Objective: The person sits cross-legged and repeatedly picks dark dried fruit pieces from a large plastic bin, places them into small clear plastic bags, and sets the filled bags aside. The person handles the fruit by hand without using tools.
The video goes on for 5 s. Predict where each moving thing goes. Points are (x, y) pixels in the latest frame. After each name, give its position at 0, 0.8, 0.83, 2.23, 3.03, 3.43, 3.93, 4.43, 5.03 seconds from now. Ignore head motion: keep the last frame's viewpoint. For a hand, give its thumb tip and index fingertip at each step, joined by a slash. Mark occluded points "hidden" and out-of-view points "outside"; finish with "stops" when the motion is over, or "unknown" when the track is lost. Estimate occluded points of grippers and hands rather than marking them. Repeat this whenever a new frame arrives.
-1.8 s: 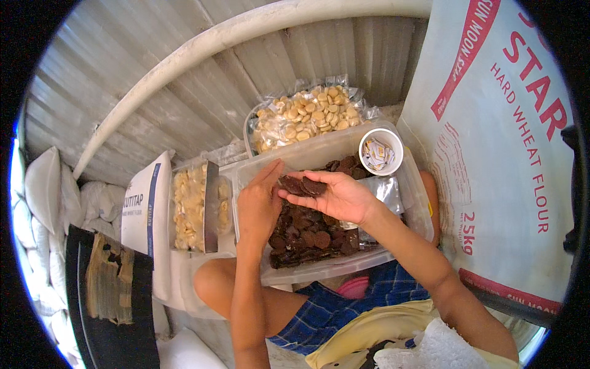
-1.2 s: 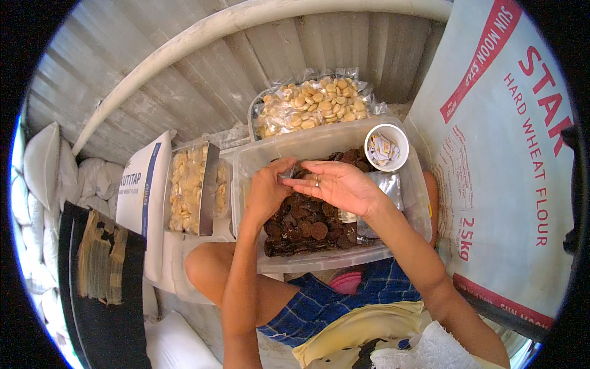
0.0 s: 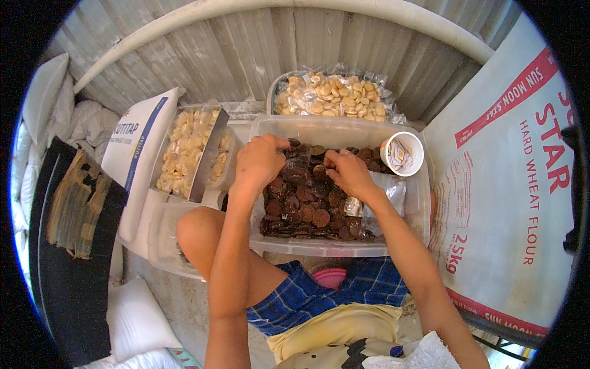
small clear plastic bag: (295, 168) (319, 160) (319, 158) (315, 174) (325, 177) (332, 178) (344, 179) stops
handful of dark brown round pieces: (295, 173) (315, 171) (314, 173) hidden hidden hidden hidden hidden hidden
small white paper label: hidden hidden hidden hidden (409, 149) (385, 154) (350, 156) (353, 158) (354, 159)
left hand: (276, 157)/(284, 144) (304, 154)/(315, 138) (306, 152)/(316, 135) (307, 167)/(318, 151) (310, 170)/(323, 155) (321, 175)/(335, 159) (339, 174)/(354, 159) (341, 176)/(353, 164) (342, 176)/(353, 165)
right hand: (329, 172)/(330, 164) (318, 173)/(326, 170) (321, 169)/(330, 165) (404, 156)/(404, 155) (411, 149)/(411, 144) (392, 152)/(390, 148) (356, 159)/(358, 152) (355, 164)/(358, 157) (355, 165)/(356, 159)

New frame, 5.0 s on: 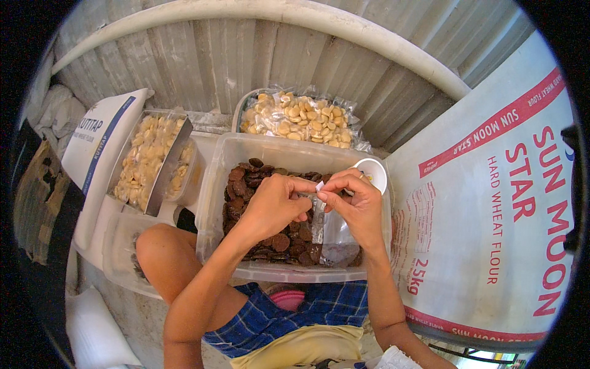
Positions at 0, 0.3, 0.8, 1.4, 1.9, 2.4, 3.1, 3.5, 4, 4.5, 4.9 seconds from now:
small clear plastic bag: (309, 207) (310, 208) (307, 210) (305, 205) (317, 194) (117, 231) (144, 268) hidden hidden hidden hidden
handful of dark brown round pieces: hidden hidden hidden (303, 210) (302, 214) (118, 232) (144, 269) hidden hidden hidden hidden
small clear plastic bag: hidden hidden hidden hidden hidden hidden hidden hidden (329, 216) (337, 185) (296, 187)
left hand: (307, 202)/(318, 192) (305, 203)/(318, 192) (301, 208)/(316, 190) (292, 202)/(311, 187) (292, 196)/(292, 186) (108, 226)/(105, 223) (128, 272)/(122, 267) (119, 218)/(111, 202) (305, 182)/(303, 173) (301, 170)/(299, 161) (272, 127)/(299, 141)
right hand: (321, 192)/(323, 187) (325, 189)/(325, 185) (370, 179)/(373, 174) (317, 217)/(321, 209) (349, 204)/(353, 200) (333, 224)/(329, 217) (332, 218)/(329, 215) (329, 212)/(338, 216) (329, 211)/(332, 194) (351, 180)/(345, 169) (331, 221)/(322, 212)

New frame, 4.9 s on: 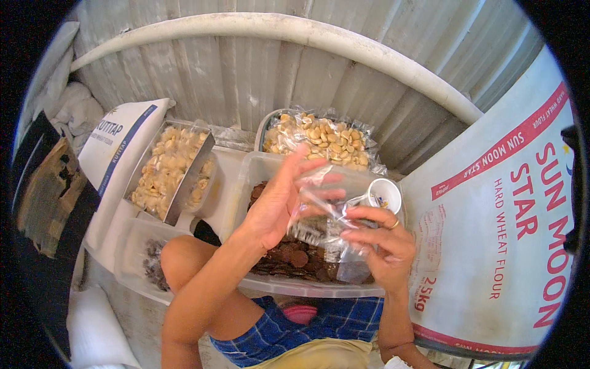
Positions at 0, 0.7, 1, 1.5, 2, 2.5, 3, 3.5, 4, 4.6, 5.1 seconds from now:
small clear plastic bag: (323, 208) (340, 217) (326, 211) (277, 170) (285, 181) (278, 183) (277, 189) (278, 191) (276, 193) stops
handful of dark brown round pieces: hidden hidden hidden hidden hidden (310, 220) (298, 252) (304, 233) (308, 228) (293, 249) (285, 251)
left hand: (304, 152)/(324, 165) (333, 184)/(321, 199) (318, 156)/(304, 198) (268, 160)/(263, 160) (271, 173)/(266, 168) (261, 175)/(270, 171) (255, 177)/(270, 171) (254, 176)/(269, 171) (254, 177)/(270, 173) (259, 184)/(270, 178) (256, 181)/(270, 178)
right hand: (353, 240)/(346, 231) (359, 207)/(357, 208) (348, 193)/(353, 198) (281, 243)/(289, 223) (294, 229)/(290, 215) (309, 203)/(299, 211) (286, 238)/(285, 243) (309, 217)/(290, 216) (311, 211)/(292, 218) (295, 261)/(296, 248) (285, 260)/(284, 243)

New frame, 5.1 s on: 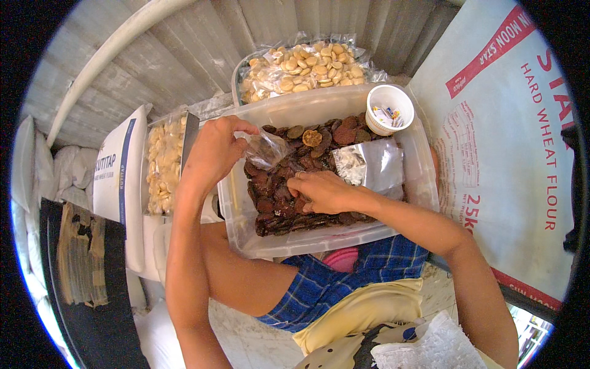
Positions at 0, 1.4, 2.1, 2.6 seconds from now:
small clear plastic bag: (265, 149) (300, 159) (306, 153) (308, 152)
handful of dark brown round pieces: (302, 200) (319, 176) (333, 170) (320, 155)
left hand: (236, 142)/(251, 132) (277, 158)/(301, 137) (289, 160)/(314, 134) (298, 162)/(319, 130)
right hand: (306, 210)/(299, 193) (320, 152)/(306, 154) (340, 147)/(326, 147) (339, 152)/(322, 149)

